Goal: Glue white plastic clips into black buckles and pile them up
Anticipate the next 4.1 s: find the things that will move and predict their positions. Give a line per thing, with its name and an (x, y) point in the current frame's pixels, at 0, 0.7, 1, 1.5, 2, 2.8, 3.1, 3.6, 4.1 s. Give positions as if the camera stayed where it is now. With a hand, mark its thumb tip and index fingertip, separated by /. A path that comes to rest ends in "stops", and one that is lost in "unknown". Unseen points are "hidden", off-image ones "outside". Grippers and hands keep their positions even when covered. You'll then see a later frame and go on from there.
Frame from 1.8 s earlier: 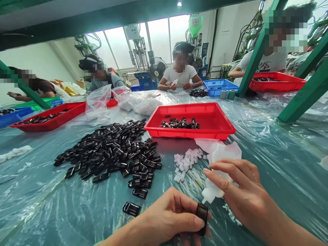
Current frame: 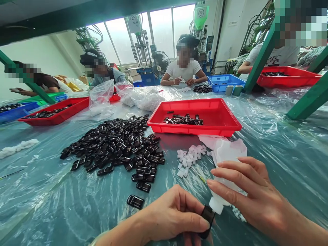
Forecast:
translucent glue bottle: (223, 191) (221, 189) (221, 190) (223, 193) (223, 192) (265, 136) (264, 141) stops
black plastic buckle: (207, 221) (208, 224) (208, 225) (207, 225) (209, 226) (202, 203) (197, 193) (196, 193) (197, 199)
left hand: (214, 227)/(217, 237) (218, 228)/(218, 241) (217, 231)/(218, 240) (217, 230)/(218, 243) (219, 233)/(219, 244) (212, 211)/(213, 207) (204, 194)/(207, 197) (194, 177)/(203, 195) (194, 180)/(204, 202)
right hand: (233, 191)/(212, 188) (230, 190)/(209, 185) (226, 182)/(210, 184) (231, 190)/(212, 189) (232, 195)/(210, 189) (256, 135)/(253, 137) (257, 133)/(268, 128) (208, 165)/(200, 164) (195, 158)/(195, 162)

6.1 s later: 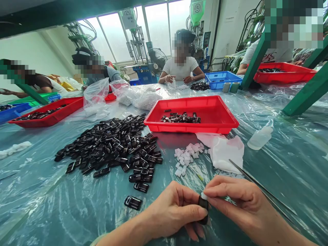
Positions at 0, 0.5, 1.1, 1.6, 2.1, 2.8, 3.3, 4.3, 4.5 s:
black plastic buckle: (203, 210) (203, 212) (202, 213) (203, 206) (201, 205) (207, 214) (208, 217) (208, 220) (201, 208)
small white plastic clip: (204, 195) (202, 198) (202, 200) (203, 193) (201, 193) (210, 207) (212, 211) (211, 215) (204, 194)
left hand: (215, 211)/(211, 224) (216, 213)/(207, 225) (213, 215)/(206, 227) (209, 210)/(209, 219) (210, 208)/(211, 217) (216, 222)/(218, 226) (214, 227)/(218, 234) (215, 231)/(218, 241) (212, 213)/(212, 198)
right hand: (210, 198)/(200, 202) (207, 201)/(199, 210) (205, 205)/(202, 217) (216, 194)/(208, 200) (217, 180)/(217, 190) (216, 192)/(223, 207) (212, 206)/(223, 217) (208, 213)/(212, 217) (217, 186)/(219, 195)

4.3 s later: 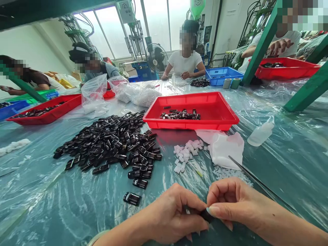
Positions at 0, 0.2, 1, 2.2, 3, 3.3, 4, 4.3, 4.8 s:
translucent glue bottle: (260, 134) (260, 134) (260, 134) (260, 134) (260, 134) (260, 134) (260, 134) (260, 134) (230, 166)
black plastic buckle: (206, 215) (200, 204) (181, 167) hidden hidden hidden hidden hidden hidden
black plastic buckle: (132, 199) (132, 199) hidden (128, 210) (206, 187) (203, 192) (201, 195) (200, 195) (209, 207)
small white plastic clip: (209, 210) (202, 190) hidden hidden hidden hidden hidden hidden hidden
left hand: (213, 226)/(216, 236) (210, 208)/(211, 194) (186, 160)/(182, 160) (128, 207)/(132, 203) (209, 180)/(205, 189) (206, 185)/(202, 194) (205, 186)/(199, 199) (207, 192)/(198, 195) (217, 212)/(212, 209)
right hand: (206, 209)/(210, 212) (216, 182)/(218, 191) (214, 181)/(213, 191) (211, 189)/(212, 200) (213, 198)/(199, 175) (213, 204)/(196, 182) (259, 129)/(293, 110) (255, 128)/(258, 127) (239, 159)/(221, 148)

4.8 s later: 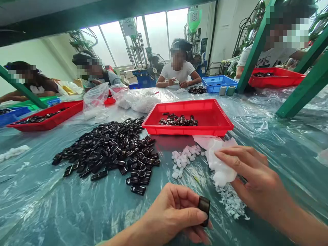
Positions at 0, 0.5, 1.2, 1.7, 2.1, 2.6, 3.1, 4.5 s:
translucent glue bottle: (225, 171) (220, 183) (222, 186) (222, 188) (221, 187) (222, 188) stops
black plastic buckle: (203, 211) (207, 217) (208, 220) (207, 221) (209, 223) stops
left hand: (212, 216)/(208, 214) (217, 224)/(211, 218) (216, 223)/(213, 225) (214, 222)/(213, 226) (218, 224)/(214, 228) (220, 227)/(214, 228) (215, 229)/(213, 232) (215, 228)/(213, 234)
right hand: (233, 164)/(216, 154) (230, 178)/(208, 173) (229, 179)/(210, 179) (233, 186)/(210, 182) (229, 183)/(210, 178) (231, 176)/(210, 179) (228, 180)/(210, 183) (231, 179)/(211, 183)

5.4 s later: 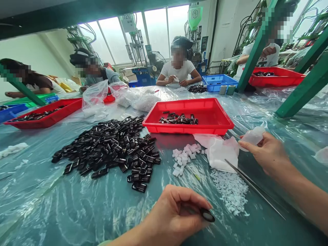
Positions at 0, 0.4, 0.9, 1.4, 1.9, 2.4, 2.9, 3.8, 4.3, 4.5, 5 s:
black plastic buckle: (206, 215) (200, 200) (198, 198) (200, 200) (201, 202) (202, 201) (202, 200) (205, 204) (205, 206) (205, 208) (204, 210)
small white plastic clip: hidden hidden hidden hidden hidden (203, 164) (202, 177) (204, 189) (204, 192) (204, 194) (204, 196)
left hand: (215, 225)/(214, 214) (211, 209)/(205, 205) (210, 206)/(204, 199) (212, 209)/(205, 202) (212, 209)/(208, 204) (201, 188)/(206, 207) (205, 193)/(206, 205) (216, 205)/(209, 208) (216, 206)/(210, 211) (216, 207)/(208, 213) (215, 208)/(207, 216)
right hand: (241, 136)/(244, 138) (241, 136)/(256, 127) (202, 171)/(194, 158) (203, 167)/(196, 159) (206, 163)/(199, 159) (208, 165)/(202, 167) (211, 182)/(196, 175) (206, 191)/(204, 190) (206, 195)/(205, 199) (206, 196)/(207, 208) (206, 200)/(209, 216)

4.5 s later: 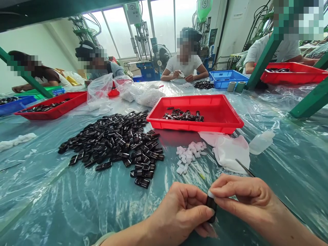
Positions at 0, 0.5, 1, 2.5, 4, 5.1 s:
black plastic buckle: (211, 209) (210, 211) (209, 213) (207, 204) (211, 209) (208, 204)
left hand: (225, 210)/(214, 214) (223, 211)/(213, 217) (219, 213)/(213, 221) (218, 205)/(211, 208) (222, 211)/(214, 214) (219, 205)/(214, 209)
right hand: (213, 197)/(213, 210) (212, 201)/(215, 217) (213, 206)/(213, 220) (225, 182)/(226, 193) (217, 192)/(217, 203) (213, 198)/(204, 196)

